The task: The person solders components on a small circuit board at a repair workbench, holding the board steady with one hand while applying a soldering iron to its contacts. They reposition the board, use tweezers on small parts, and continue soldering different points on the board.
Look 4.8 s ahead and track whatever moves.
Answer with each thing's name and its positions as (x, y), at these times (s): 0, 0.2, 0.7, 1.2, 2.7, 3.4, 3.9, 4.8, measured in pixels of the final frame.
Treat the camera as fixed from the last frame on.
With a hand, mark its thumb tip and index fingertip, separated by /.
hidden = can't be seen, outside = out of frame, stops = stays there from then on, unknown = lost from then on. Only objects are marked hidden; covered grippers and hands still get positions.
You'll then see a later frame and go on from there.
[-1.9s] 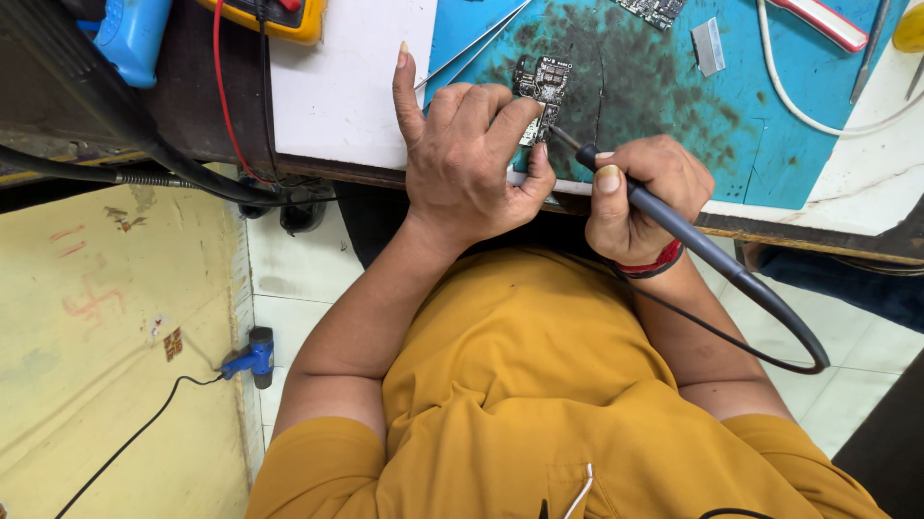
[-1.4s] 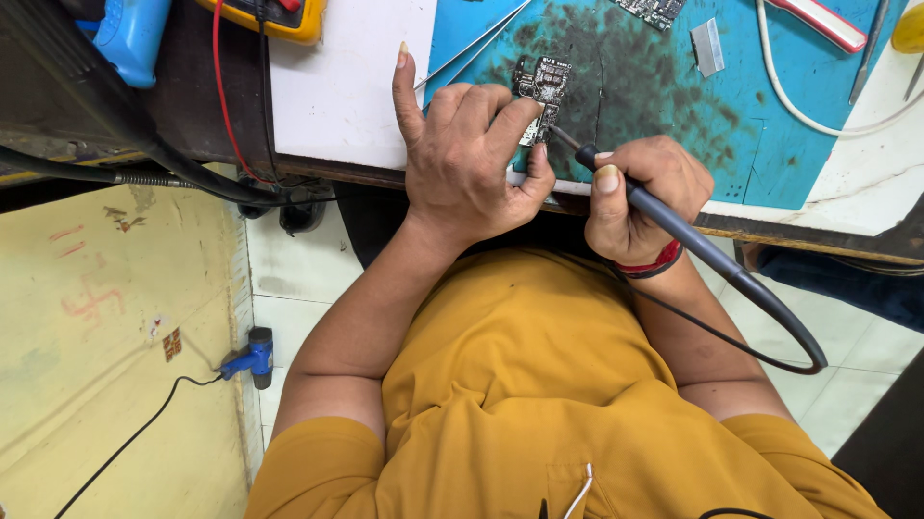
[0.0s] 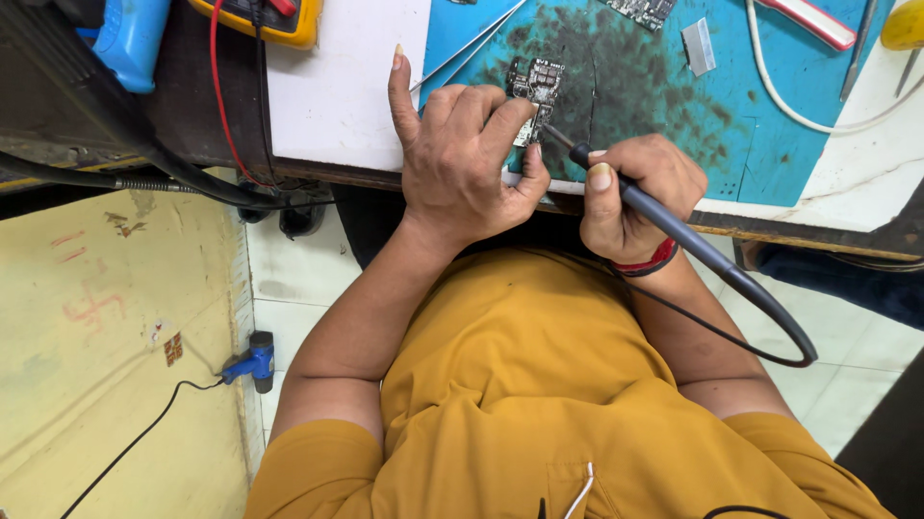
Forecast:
right hand: (599, 159)/(606, 161) (592, 160)/(602, 165) (593, 158)/(603, 163) (590, 163)/(601, 165) (586, 169)/(594, 174) stops

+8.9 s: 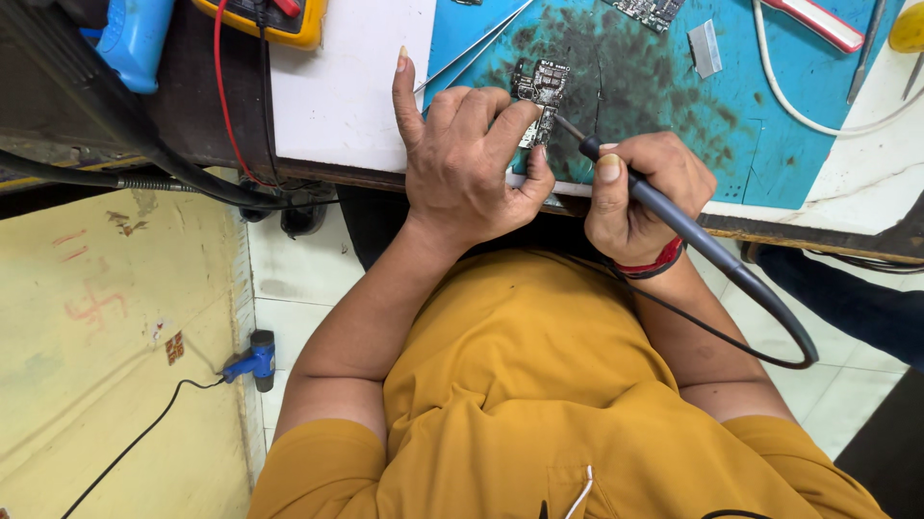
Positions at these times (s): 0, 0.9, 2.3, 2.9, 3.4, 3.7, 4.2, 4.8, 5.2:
grey-blue soldering iron: (653, 200) (654, 201) (654, 202) (645, 172) (580, 131) (596, 132) (634, 109) (691, 129) (688, 106)
small black circuit board: (539, 102) (541, 104) (541, 105) (535, 100) (544, 90) (565, 75) (554, 71) stops
metal tweezers: (476, 48) (476, 48) (476, 48) (476, 48) (476, 48) (514, 44) (462, 73) (437, 119) (451, 32)
right hand: (608, 150)/(615, 157) (611, 153)/(616, 157) (611, 153)/(619, 160) (607, 133)/(626, 109) (520, 140)/(569, 77) (535, 128)/(595, 71) (599, 90)/(648, 38) (645, 98)/(669, 69) (634, 67)/(643, 65)

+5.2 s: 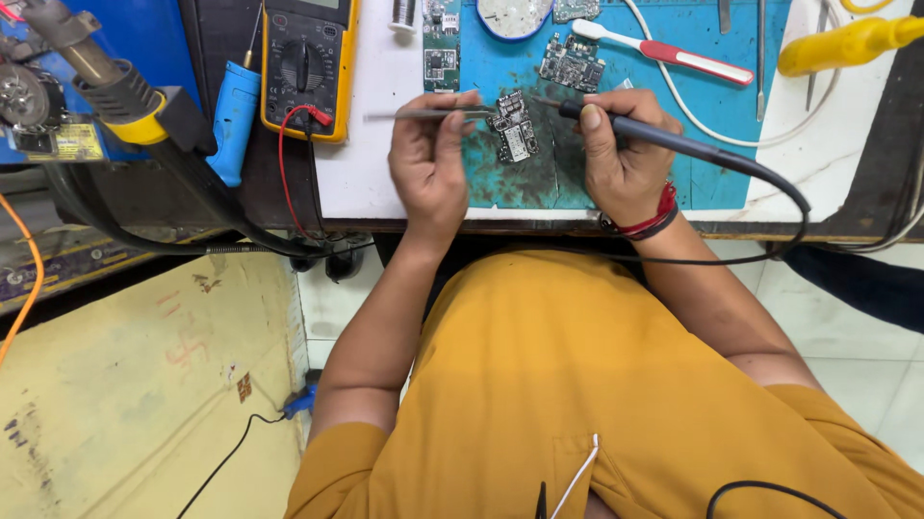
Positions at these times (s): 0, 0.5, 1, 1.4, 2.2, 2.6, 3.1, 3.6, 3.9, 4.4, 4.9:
grey-blue soldering iron: (638, 130) (627, 154) (629, 155) (629, 160) (628, 159) (628, 156) (628, 155) (630, 155) (628, 153) (604, 134) (559, 115)
small black circuit board: (513, 127) (512, 130) (514, 129) (518, 131) (517, 133) (519, 131) (520, 126) (521, 125) (523, 123) (520, 112) (522, 104)
metal tweezers: (430, 114) (454, 108) (463, 106) (466, 105) (466, 104) (467, 102) (465, 98) (467, 95) (468, 90) (443, 86) (429, 160)
left hand: (458, 117)/(454, 99) (486, 113)/(476, 103) (493, 112)/(486, 101) (495, 113)/(489, 103) (497, 111)/(489, 102) (499, 108)/(491, 99) (496, 105)/(488, 94) (497, 102)/(489, 93) (499, 96)/(491, 86) (476, 85)/(467, 69) (459, 144)/(446, 128)
right hand: (588, 106)/(597, 103) (573, 125)/(584, 129) (578, 126)/(589, 132) (575, 129)/(586, 135) (574, 126)/(587, 132) (576, 125)/(587, 131) (575, 123)/(587, 128) (577, 121)/(589, 127) (575, 119)/(587, 125) (563, 108)/(564, 72) (506, 139)/(541, 70)

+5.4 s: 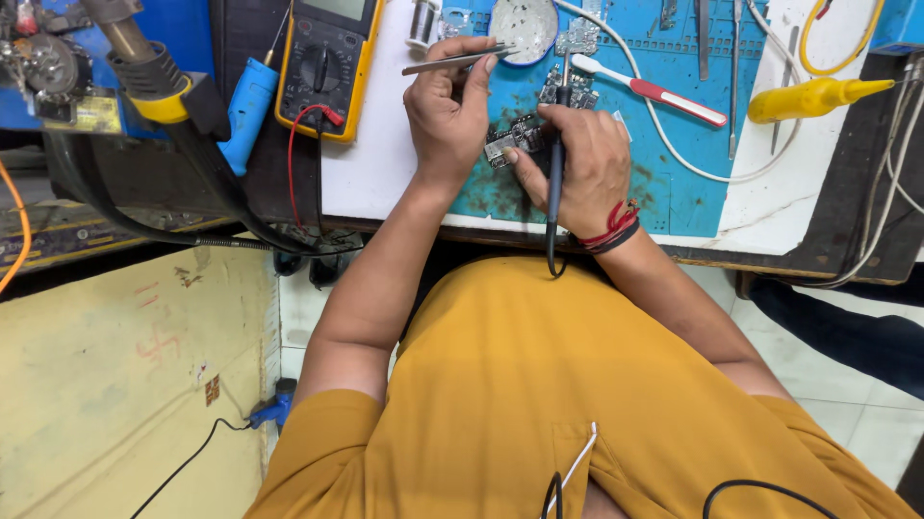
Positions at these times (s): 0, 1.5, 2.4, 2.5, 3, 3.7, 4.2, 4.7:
grey-blue soldering iron: (557, 153) (636, 170) (623, 209) stops
metal tweezers: (461, 59) (440, 106) (479, 141) stops
left hand: (490, 57)/(486, 41) (479, 107)/(475, 98) (513, 147)/(509, 143) (514, 146)/(510, 141) (511, 144)/(505, 140) (515, 146)/(509, 142) (513, 144)/(509, 140) (515, 141)/(511, 134)
right hand: (511, 153)/(543, 111) (600, 145)/(603, 128) (577, 177)/(583, 179) stops

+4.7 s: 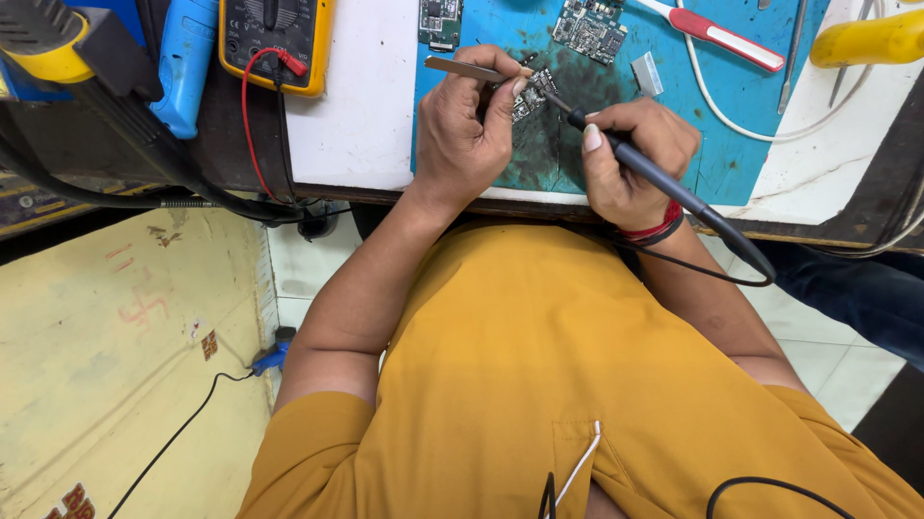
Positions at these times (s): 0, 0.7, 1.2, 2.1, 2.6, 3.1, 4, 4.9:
grey-blue soldering iron: (640, 164) (643, 161) (645, 160) (633, 163) (638, 164) (637, 170) (567, 107) (617, 128)
small black circuit board: (525, 92) (526, 94) (527, 95) (527, 95) (529, 91) (529, 88) (520, 81) (521, 67)
metal tweezers: (476, 72) (480, 73) (480, 74) (478, 73) (479, 69) (479, 67) (431, 64) (459, 76)
left hand: (520, 78)/(515, 70) (521, 79)/(518, 70) (520, 77)/(516, 69) (520, 76)/(513, 67) (521, 77)/(514, 69) (522, 74)/(515, 68) (480, 61)/(469, 49) (502, 78)/(494, 73)
right hand: (592, 121)/(600, 120) (598, 119)/(607, 118) (595, 120)/(604, 119) (590, 120)/(598, 117) (592, 126)/(600, 123) (591, 129)/(599, 128) (546, 103)/(547, 49) (580, 93)/(602, 74)

